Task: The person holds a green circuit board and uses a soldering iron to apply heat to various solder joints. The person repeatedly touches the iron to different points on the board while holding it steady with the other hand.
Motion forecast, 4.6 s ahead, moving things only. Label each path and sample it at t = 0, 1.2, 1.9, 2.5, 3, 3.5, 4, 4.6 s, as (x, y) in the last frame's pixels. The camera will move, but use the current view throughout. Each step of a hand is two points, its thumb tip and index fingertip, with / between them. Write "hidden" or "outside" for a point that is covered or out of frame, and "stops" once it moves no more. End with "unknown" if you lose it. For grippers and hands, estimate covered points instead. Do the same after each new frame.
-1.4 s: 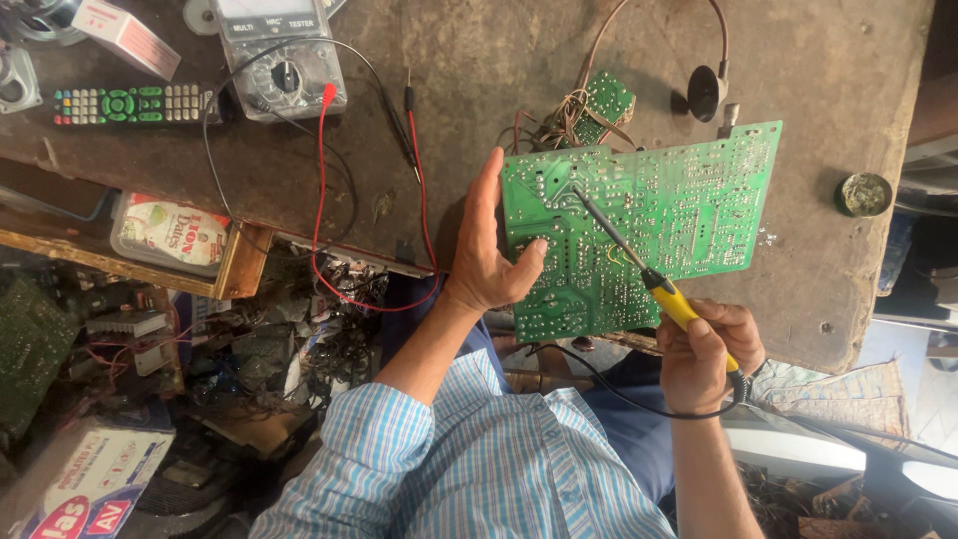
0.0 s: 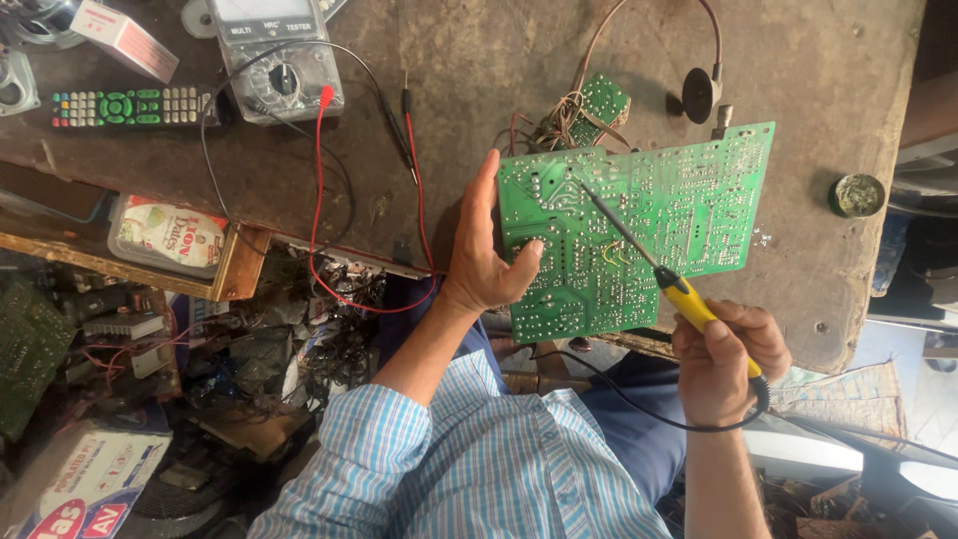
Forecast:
yellow-handled soldering iron: (677, 290) (658, 304) (661, 300) (666, 296) (644, 303) (807, 314) (868, 299) (642, 315)
large green circuit board: (626, 232) (624, 232) (625, 232) (623, 233) (616, 236) (614, 236) (600, 232) (615, 234)
left hand: (529, 242)/(490, 154) (532, 243)/(491, 155) (533, 245)/(491, 155) (529, 245)/(487, 156) (523, 248)/(481, 158) (521, 246)/(477, 160) (511, 252)/(467, 162) (522, 246)/(482, 157)
right hand: (720, 323)/(714, 317) (677, 330)/(691, 327) (679, 329)/(697, 328) (702, 323)/(701, 313) (680, 334)/(678, 319) (830, 341)/(820, 328) (890, 320)/(892, 313) (657, 343)/(673, 335)

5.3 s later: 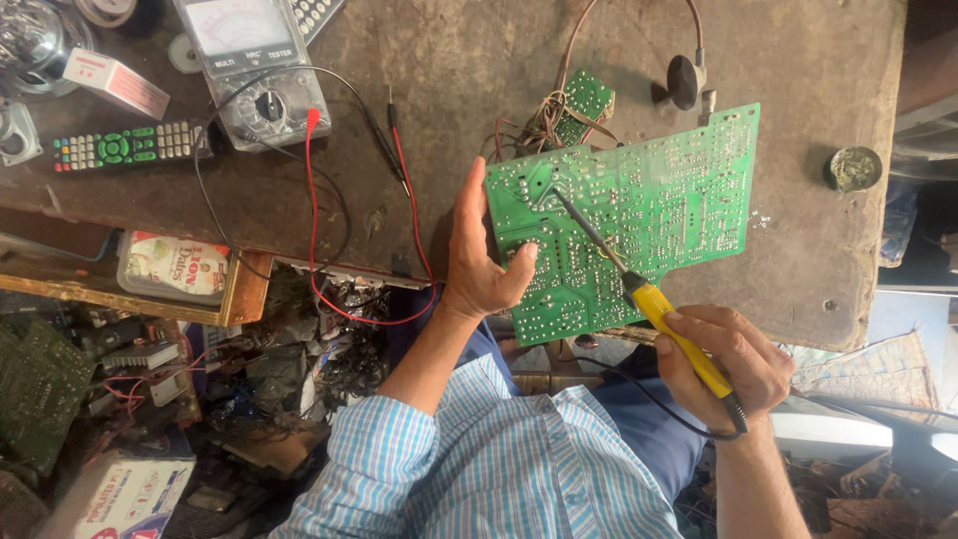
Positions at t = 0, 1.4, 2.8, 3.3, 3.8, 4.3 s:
yellow-handled soldering iron: (647, 299) (659, 293) (648, 297) (664, 307) (787, 296) (856, 349)
left hand: (525, 245)/(478, 162) (524, 245)/(478, 162) (524, 247)/(476, 163) (524, 246)/(477, 162) (528, 237)/(480, 155) (518, 233)/(464, 147)
right hand: (666, 326)/(680, 314) (700, 328)/(697, 313) (687, 326)/(683, 311) (687, 337)/(696, 328) (808, 331)/(812, 334) (866, 369)/(856, 374)

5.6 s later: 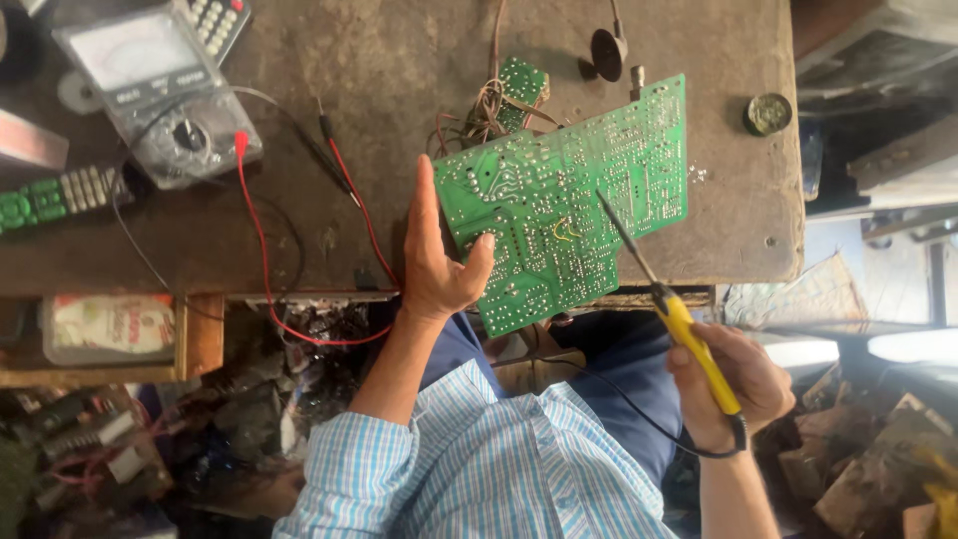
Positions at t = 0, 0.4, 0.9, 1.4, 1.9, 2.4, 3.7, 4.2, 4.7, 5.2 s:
yellow-handled soldering iron: (672, 311) (644, 293) (634, 298) (624, 294) (626, 288) (626, 292) (621, 290) (641, 293) (758, 296) (789, 197)
left hand: (484, 236)/(422, 161) (476, 235)/(413, 162) (475, 240)/(413, 166) (514, 222)/(484, 160) (526, 207)/(521, 160) (526, 208)/(520, 161) (524, 210)/(488, 144) (524, 211)/(488, 144) (515, 222)/(476, 157) unknown
right hand: (686, 343)/(703, 326) (658, 318)/(675, 301) (648, 323)/(664, 306) (638, 319)/(652, 301) (641, 312)/(652, 297) (645, 314)/(652, 299) (639, 316)/(646, 301) (662, 318)/(667, 302) (775, 308)/(769, 311) (803, 211)/(802, 203)

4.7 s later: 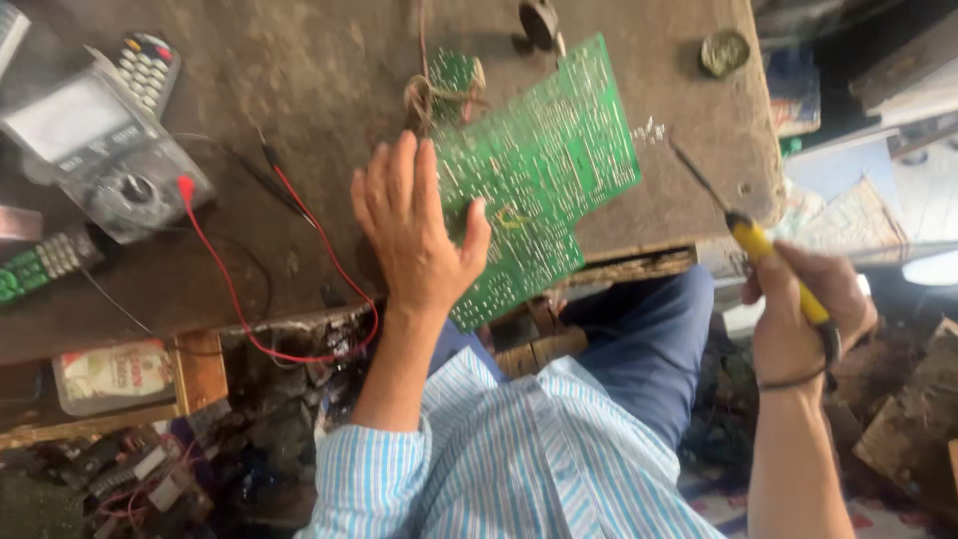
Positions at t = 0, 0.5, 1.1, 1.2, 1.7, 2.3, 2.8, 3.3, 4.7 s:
yellow-handled soldering iron: (753, 241) (776, 129) (607, 264) (605, 261) (607, 259) (608, 256) (688, 243) (785, 197) (604, 257)
right hand: (772, 251)/(767, 256) (794, 141)/(792, 133) (628, 283)/(638, 277) (624, 284)/(634, 268) (627, 280)/(633, 265) (630, 277)/(635, 262) (715, 258)/(718, 252) (800, 216)/(800, 223) (627, 277)/(634, 264)

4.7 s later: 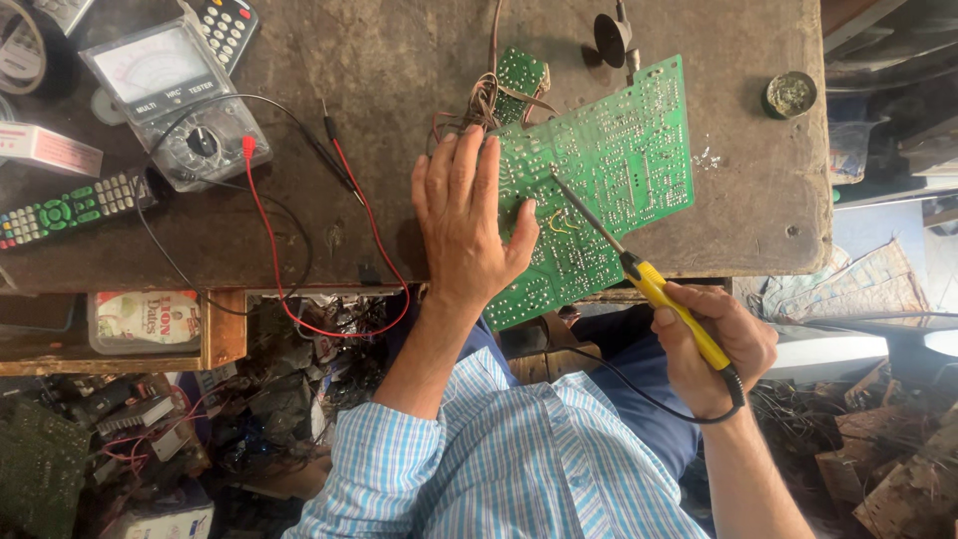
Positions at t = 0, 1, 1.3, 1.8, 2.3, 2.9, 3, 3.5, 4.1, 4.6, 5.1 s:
yellow-handled soldering iron: (645, 279) (640, 282) (806, 291) (717, 286) (662, 269) (667, 261) (667, 260) (667, 261) (661, 259) (698, 277) (786, 278)
right hand: (666, 302)/(675, 289) (659, 302)/(670, 291) (815, 314)/(825, 303) (739, 309)/(750, 302) (688, 290)/(694, 281) (700, 282)/(696, 270) (699, 282)/(696, 269) (703, 280)/(697, 268) (700, 276)/(690, 264) (735, 302)/(732, 293) (807, 301)/(804, 304)

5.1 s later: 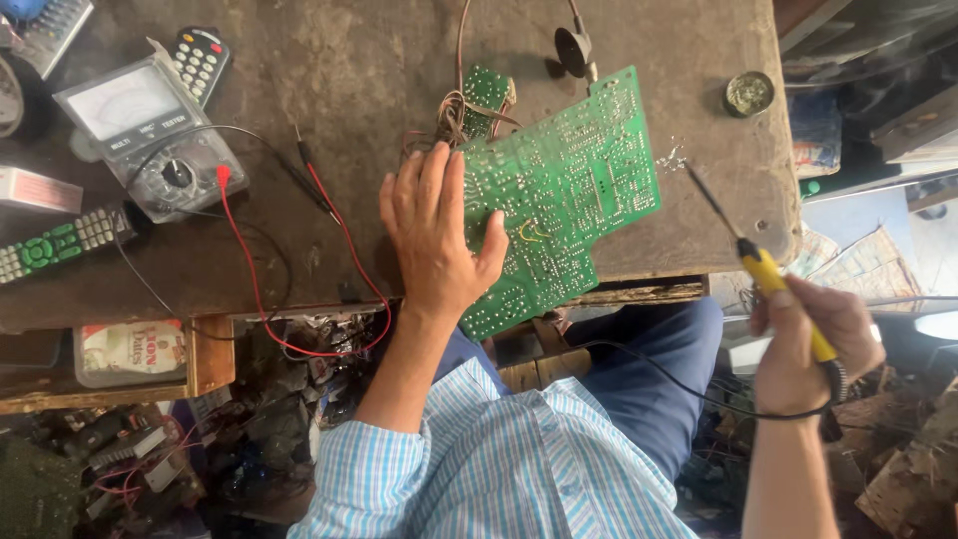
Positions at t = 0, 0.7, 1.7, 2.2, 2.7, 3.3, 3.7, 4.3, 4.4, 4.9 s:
yellow-handled soldering iron: (762, 269) (636, 265) (635, 267) (638, 262) (810, 291) (642, 281) (635, 271) (644, 263) (645, 264) (633, 270)
right hand: (784, 291)/(781, 294) (669, 282)/(667, 273) (667, 283)/(662, 277) (674, 275)/(667, 271) (803, 313)/(800, 305) (678, 302)/(680, 294) (669, 293)/(667, 283) (682, 277)/(677, 271) (682, 279)/(677, 272) (663, 288)/(661, 284)

